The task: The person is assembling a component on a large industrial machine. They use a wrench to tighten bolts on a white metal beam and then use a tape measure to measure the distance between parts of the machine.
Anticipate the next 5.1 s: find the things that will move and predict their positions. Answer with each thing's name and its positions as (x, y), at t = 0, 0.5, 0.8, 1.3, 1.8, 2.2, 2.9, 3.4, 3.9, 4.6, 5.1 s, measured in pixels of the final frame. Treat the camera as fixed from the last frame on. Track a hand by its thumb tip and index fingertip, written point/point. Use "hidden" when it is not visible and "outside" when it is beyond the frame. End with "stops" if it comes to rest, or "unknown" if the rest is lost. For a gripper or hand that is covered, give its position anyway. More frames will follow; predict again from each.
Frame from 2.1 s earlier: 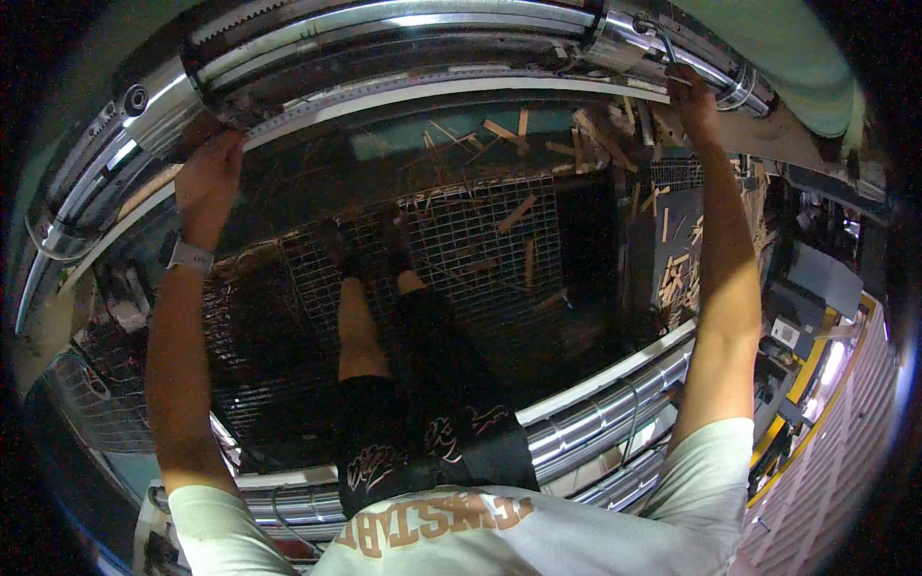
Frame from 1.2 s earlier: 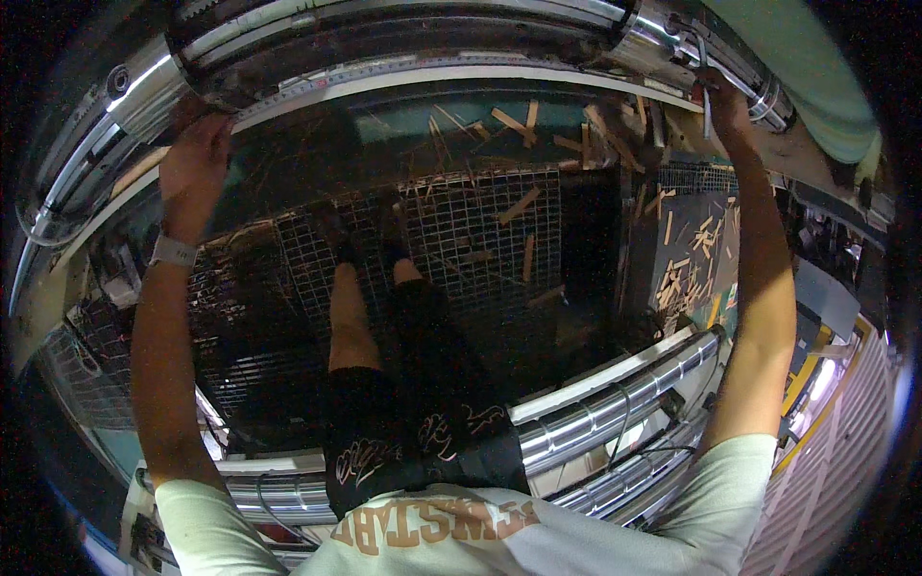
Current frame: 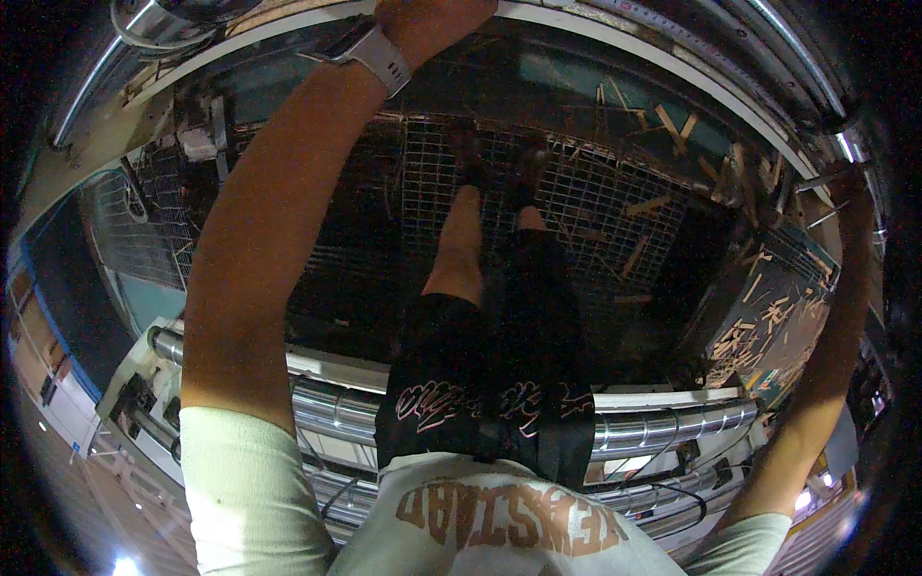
tape measure: (641, 14) (643, 15) (645, 17) (643, 17) (645, 18) (648, 20) (653, 19) (658, 22) (662, 20) (662, 26) (646, 15)
large silver hex key: (821, 180) (825, 194) (824, 199) (823, 197) (826, 199) (827, 196) (824, 189) (824, 190) (826, 188) (810, 224) (739, 239)
small dark hex key: (824, 217) (827, 225) (826, 229) (825, 228) (826, 229) (827, 228) (825, 221) (824, 222) (826, 223) (792, 255) (727, 274)
right hand: (846, 168)/(842, 159) (849, 175)/(843, 167) (840, 180)/(840, 177) (839, 170)/(833, 185) (845, 179)/(845, 187) (856, 184)/(843, 174) (852, 174)/(841, 170) (852, 173)/(842, 169) (847, 174)/(841, 168) (827, 219)/(817, 212) (756, 226)/(746, 223)

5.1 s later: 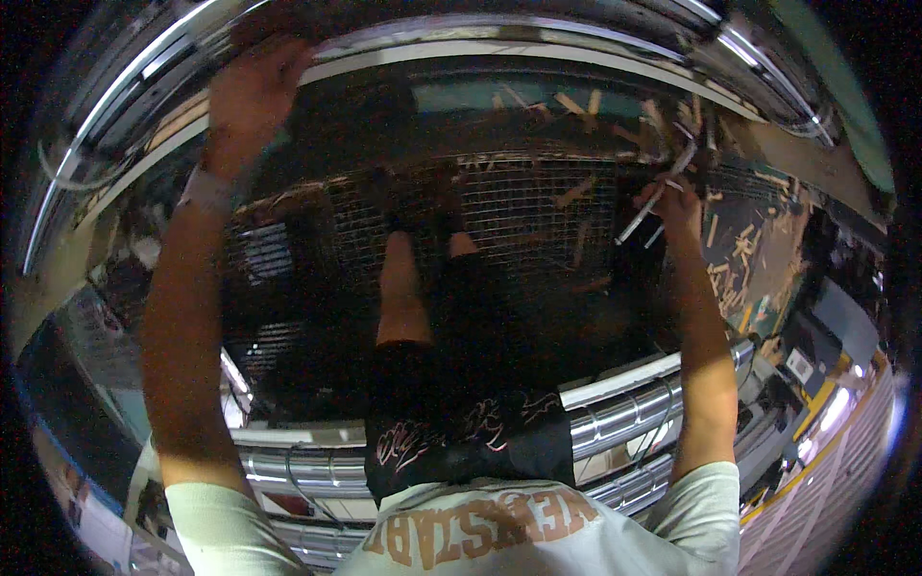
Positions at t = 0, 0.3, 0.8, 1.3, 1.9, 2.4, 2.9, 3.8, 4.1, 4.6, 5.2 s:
tape measure: (468, 23) (477, 16) (488, 11) (445, 22) (453, 21) (461, 18) (459, 17) (510, 39) (524, 165) (688, 168) (713, 104)
large silver hex key: (657, 196) (639, 204) (620, 218) (617, 220) (617, 220) (614, 220) (613, 220) (596, 288) (571, 298) (602, 245) (694, 235)
small dark hex key: (655, 235) (641, 241) (624, 256) (622, 258) (622, 259) (619, 259) (617, 258) (595, 323) (571, 336) (607, 242) (694, 265)
left hand: (305, 57)/(300, 45) (312, 51)/(306, 34) (309, 35)/(302, 30) (235, 71)/(252, 45) (237, 77)/(257, 30) (247, 75)/(264, 31) (244, 73)/(258, 26) (288, 103)/(286, 91) (343, 173)/(350, 163) (611, 156)/(613, 150) (682, 106)/(677, 99)
right hand: (670, 177)/(660, 178) (646, 187)/(640, 184) (627, 201)/(616, 203) (618, 208)/(616, 199) (622, 205)/(613, 204) (622, 204)/(611, 204) (619, 205)/(610, 202) (606, 282)/(595, 281) (574, 291)/(569, 290) (605, 238)/(600, 239) (699, 227)/(691, 230)

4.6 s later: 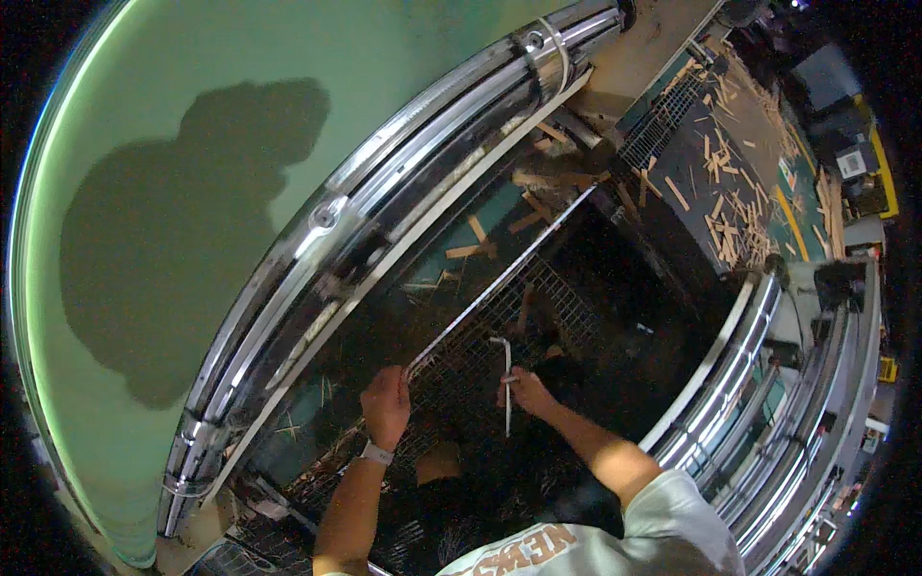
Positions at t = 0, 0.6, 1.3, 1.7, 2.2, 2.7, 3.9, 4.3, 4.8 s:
tape measure: (490, 291) (490, 178) (425, 228) (415, 234) (409, 232) (457, 246) (523, 254) (531, 249) (514, 233)
large silver hex key: (509, 384) (609, 275) (607, 334) (575, 327) (586, 339) (602, 331) (645, 337) (655, 336) (668, 320)
small dark hex key: (511, 379) (628, 302) (610, 328) (578, 323) (589, 334) hidden hidden hidden hidden
left hand: (402, 374)/(400, 370) (437, 255)/(432, 253) (364, 316)/(356, 313) (357, 305)/(350, 305) (344, 308)/(338, 305) (357, 387)/(353, 385) (465, 353)/(446, 359) (472, 337)/(450, 343) (444, 366)/(429, 368)
right hand: (508, 377)/(503, 381) (608, 262)/(603, 273) (603, 330)/(598, 332) (572, 322)/(570, 327) (583, 336)/(578, 336) (598, 327)/(591, 328) (645, 325)/(642, 326) (655, 323)/(650, 324) (667, 309)/(664, 310)

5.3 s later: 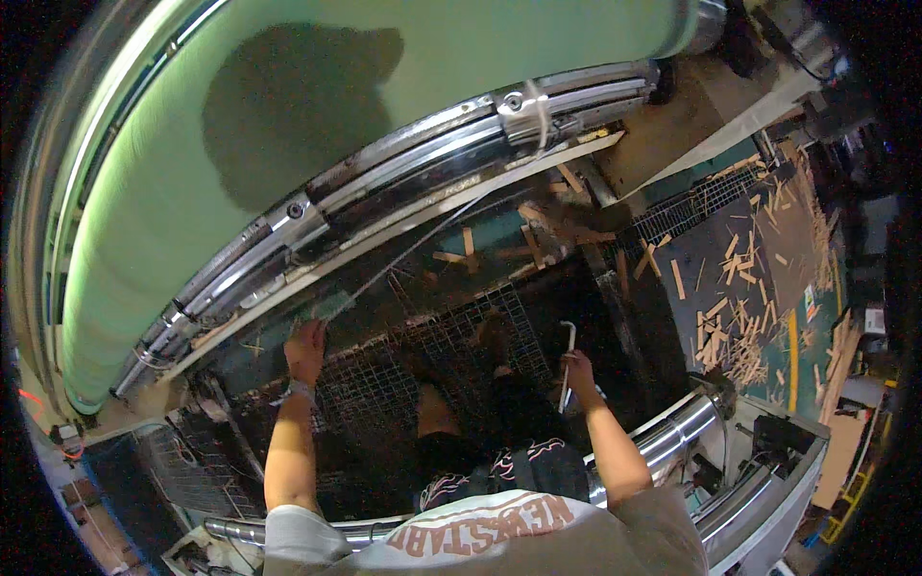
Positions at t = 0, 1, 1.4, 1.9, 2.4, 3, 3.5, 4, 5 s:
tape measure: (411, 251) (399, 233) (413, 227) (416, 230) (336, 251) (347, 239) (353, 235) (337, 243) (352, 227)
large silver hex key: (569, 366) (600, 130) (613, 129) (620, 134) (506, 162) (555, 162) (550, 146) (554, 152) (562, 164)
left hand: (319, 328)/(316, 326) (313, 278)/(310, 276) (314, 274)/(311, 273) (299, 283)/(298, 282) (269, 292)/(268, 289) (267, 288)/(266, 281) (262, 290)/(260, 281) stops
right hand: (568, 354)/(563, 356) (592, 101)/(593, 93) (594, 102)/(615, 101) (596, 101)/(607, 101) (497, 115)/(492, 117) (554, 160)/(552, 155) (551, 152)/(541, 141) (552, 101)/(546, 94) (548, 120)/(548, 132)

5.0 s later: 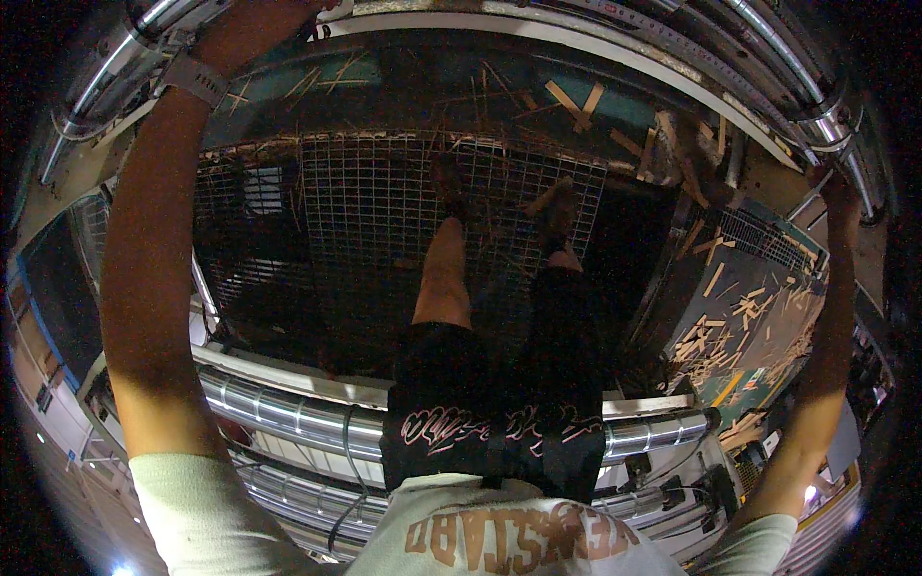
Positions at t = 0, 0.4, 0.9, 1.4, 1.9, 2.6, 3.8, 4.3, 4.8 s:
tape measure: (612, 10) (614, 10) (621, 13) (626, 15) (531, 10) (443, 221) (474, 7) (421, 15) (394, 8)
large silver hex key: (810, 193) (810, 195) (809, 197) (810, 198) (793, 217) (378, 32) hidden hidden hidden
small dark hex key: hidden hidden hidden hidden hidden hidden hidden (686, 135) (767, 126)
left hand: outside outside outside outside (377, 63)/(380, 36) (411, 279)/(399, 253) (482, 21)/(477, 4) (435, 20)/(425, 9) (408, 9)/outside
right hand: (836, 165)/(824, 163) (835, 173)/(829, 168) (834, 175)/(831, 167) (834, 176)/(830, 169) (812, 210)/(805, 202) (379, 16)/(372, 3) (600, 116)/(598, 120) (714, 134)/(693, 123) (783, 153)/(769, 133)

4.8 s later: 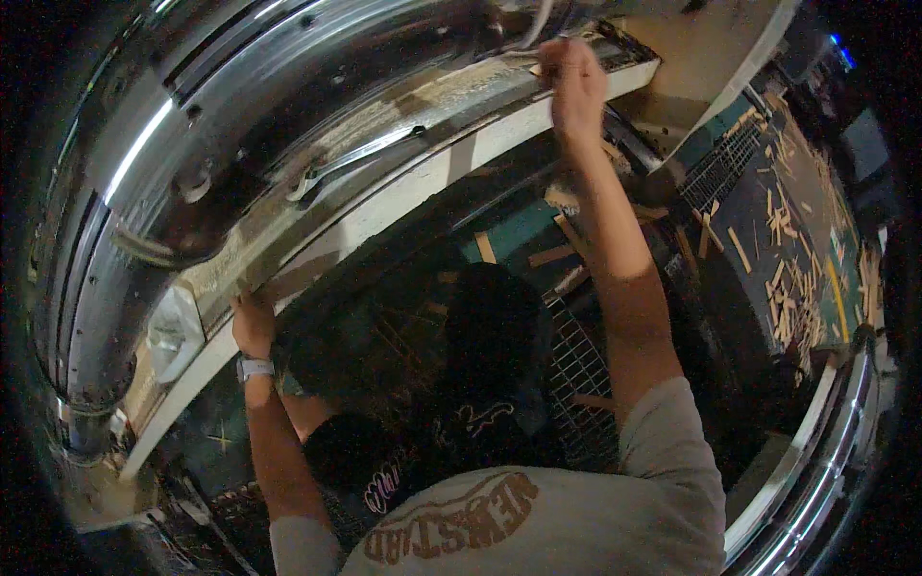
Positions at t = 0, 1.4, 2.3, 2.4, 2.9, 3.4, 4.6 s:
small dark hex key: (530, 53) (528, 51) (523, 50) (540, 50) (530, 61) (542, 59) (519, 83)
right hand: (568, 43)/(545, 57) (568, 34)/(554, 54) (560, 28)/(551, 41) (568, 28)/(568, 41) (572, 48)/(553, 44) (572, 69)/(583, 78) (538, 96)/(538, 93)

